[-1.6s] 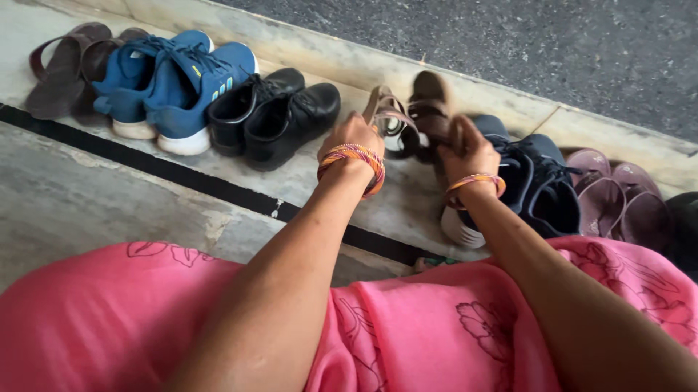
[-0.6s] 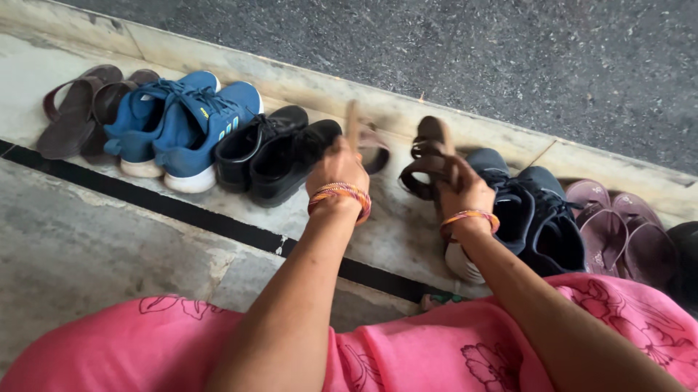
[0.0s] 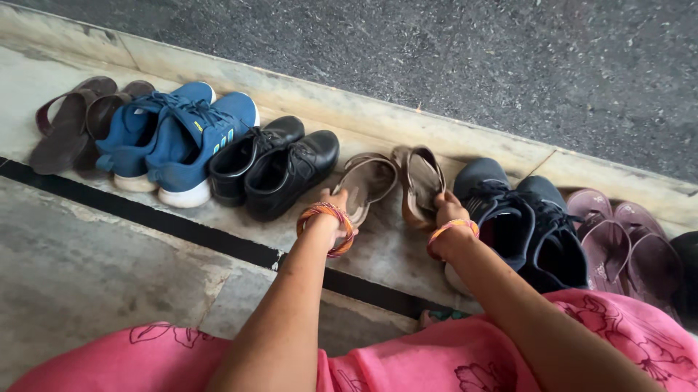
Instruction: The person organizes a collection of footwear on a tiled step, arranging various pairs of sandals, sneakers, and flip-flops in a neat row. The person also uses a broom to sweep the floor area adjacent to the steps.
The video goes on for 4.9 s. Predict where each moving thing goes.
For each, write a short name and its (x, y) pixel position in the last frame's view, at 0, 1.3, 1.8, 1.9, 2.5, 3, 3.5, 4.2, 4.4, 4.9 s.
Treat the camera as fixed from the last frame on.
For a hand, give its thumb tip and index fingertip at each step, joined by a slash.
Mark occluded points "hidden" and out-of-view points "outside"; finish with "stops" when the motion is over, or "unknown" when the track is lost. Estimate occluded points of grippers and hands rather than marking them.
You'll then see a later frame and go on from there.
brown strappy sandal: (362, 187) (372, 167) (354, 170) (353, 172) (343, 163) (360, 156) stops
brown strappy sandal: (420, 185) (412, 171) (396, 174) (396, 176) (386, 169) (416, 167) stops
black leather lace-up shoe: (251, 156) (251, 156) (251, 156) (251, 156) (251, 156) (257, 134) (273, 175) (278, 151) (319, 134) (371, 171)
black leather lace-up shoe: (290, 172) (290, 172) (290, 172) (290, 172) (290, 172) (290, 172) (316, 174) (335, 165) (379, 155) (428, 190)
left hand: (348, 193)/(344, 199) (382, 196)/(385, 174) (348, 209)/(342, 190) (348, 196)/(334, 196) (338, 211)/(336, 194) (280, 165)/(250, 139) (284, 166)/(262, 171) (274, 164)/(260, 179) (325, 142)/(309, 142) (366, 165)/(328, 187)
right hand: (439, 193)/(434, 188) (390, 200)/(401, 168) (370, 240)/(376, 182) (375, 244)/(375, 184) (351, 226)/(359, 180) (298, 203)/(302, 169) (323, 188)/(339, 184) (353, 169)/(357, 176) (394, 148)/(382, 160) (418, 184)/(399, 190)

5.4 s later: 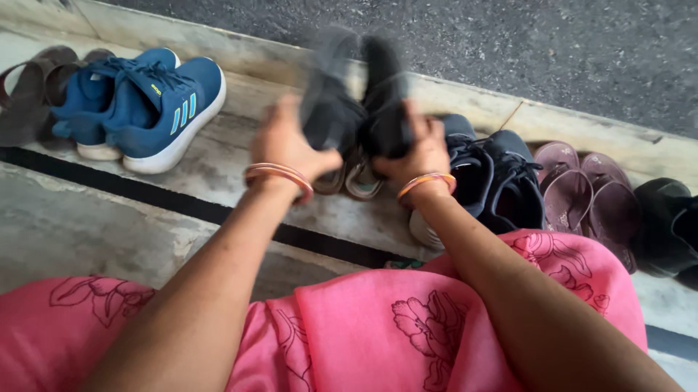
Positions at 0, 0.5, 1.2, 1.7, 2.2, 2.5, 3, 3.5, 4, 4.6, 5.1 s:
black leather lace-up shoe: (328, 93) (319, 107) (287, 97) (313, 107) (321, 119) (325, 128) (313, 115) (307, 129) (302, 101) hidden hidden
black leather lace-up shoe: (385, 98) (360, 113) (413, 94) (404, 105) (376, 109) (371, 120) (350, 112) (349, 121) (362, 98) outside hidden
left hand: (330, 154)/(292, 102) (337, 149)/(293, 104) (305, 104)/(242, 89) (300, 106)/(272, 100) (311, 127)/(314, 119) (306, 130)/(308, 110) (351, 160)/(332, 138) (330, 187)/(325, 163) (315, 157)/(319, 145) (228, 60)/(233, 57) (119, 141)/(136, 53)
right hand: (378, 164)/(407, 98) (370, 170)/(386, 108) (410, 130)/(454, 90) (421, 110)/(441, 95) (403, 114)/(394, 115) (388, 142)/(388, 125) (365, 132)/(370, 133) (355, 185)/(367, 161) (359, 168)/(361, 155) (295, 96)/(293, 74) (253, 91)/(253, 19)

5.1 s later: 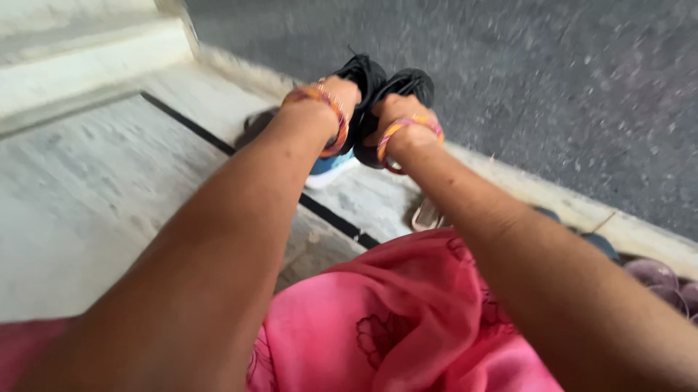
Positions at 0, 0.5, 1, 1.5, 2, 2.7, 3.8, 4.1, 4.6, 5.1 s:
black leather lace-up shoe: (356, 85) (354, 122) (353, 137) (367, 167) stops
black leather lace-up shoe: (399, 103) (400, 165) (380, 156) (404, 188) stops
blue sneaker with white sole: (290, 140) (290, 140) (290, 140) (290, 140) (322, 151) (333, 167) (340, 200) (338, 201) (333, 202) (313, 171)
blue sneaker with white sole: (330, 167) (330, 167) (330, 167) (330, 167) (336, 151) (350, 172) (359, 190) (356, 192) (341, 182) (363, 164)
left hand: (319, 146)/(334, 121) (384, 167)/(391, 153) (370, 191)/(375, 179) (344, 172)/(343, 160) (312, 186)/(309, 172) (317, 213)/(326, 189) (339, 200)/(326, 230) (333, 200)/(325, 232) (327, 194)/(324, 224) (321, 185)/(284, 173)
right hand: (367, 145)/(377, 120) (398, 205)/(400, 185) (387, 205)/(394, 191) (380, 187)/(383, 178) (339, 188)/(354, 176) (363, 202)/(376, 210) (384, 213)/(392, 225) (384, 210)/(390, 223) (379, 199)/(374, 211) (391, 203)/(421, 174)

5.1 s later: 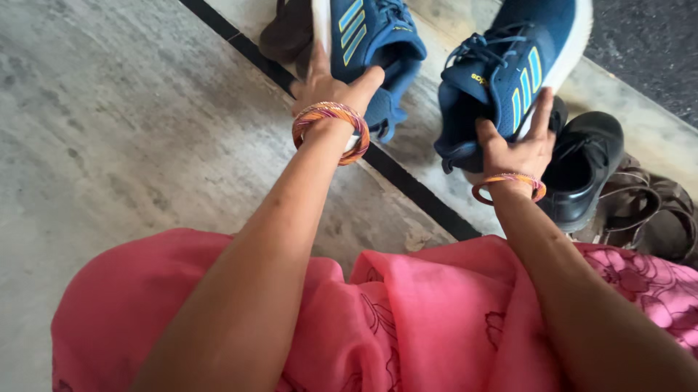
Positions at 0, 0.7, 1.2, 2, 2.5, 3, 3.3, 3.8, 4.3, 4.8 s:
blue sneaker with white sole: (369, 49) (397, 57) (387, 58) (320, 48) (321, 44) (350, 48) (342, 45) (359, 67) (349, 99) (357, 101)
blue sneaker with white sole: (510, 76) (465, 60) (454, 69) (473, 68) (462, 67) (449, 74) (456, 74) (446, 81) (416, 111) (418, 117)
left hand: (378, 80)/(315, 43) (400, 119)/(352, 48) (384, 113)/(343, 45) (344, 72)/(284, 18) (347, 70)/(286, 7) (363, 80)/(308, 6) (346, 60)/outside (331, 52)/(318, 45) (329, 85)/(324, 91) (397, 118)/(371, 94)
right hand: (482, 125)/(554, 85) (445, 143)/(490, 80) (437, 142)/(482, 84) (451, 103)/(512, 57) (441, 106)/(494, 57) (444, 118)/(478, 64) (460, 106)/(511, 58) (468, 99)/(468, 84) (441, 115)/(440, 101) (407, 117)/(427, 110)

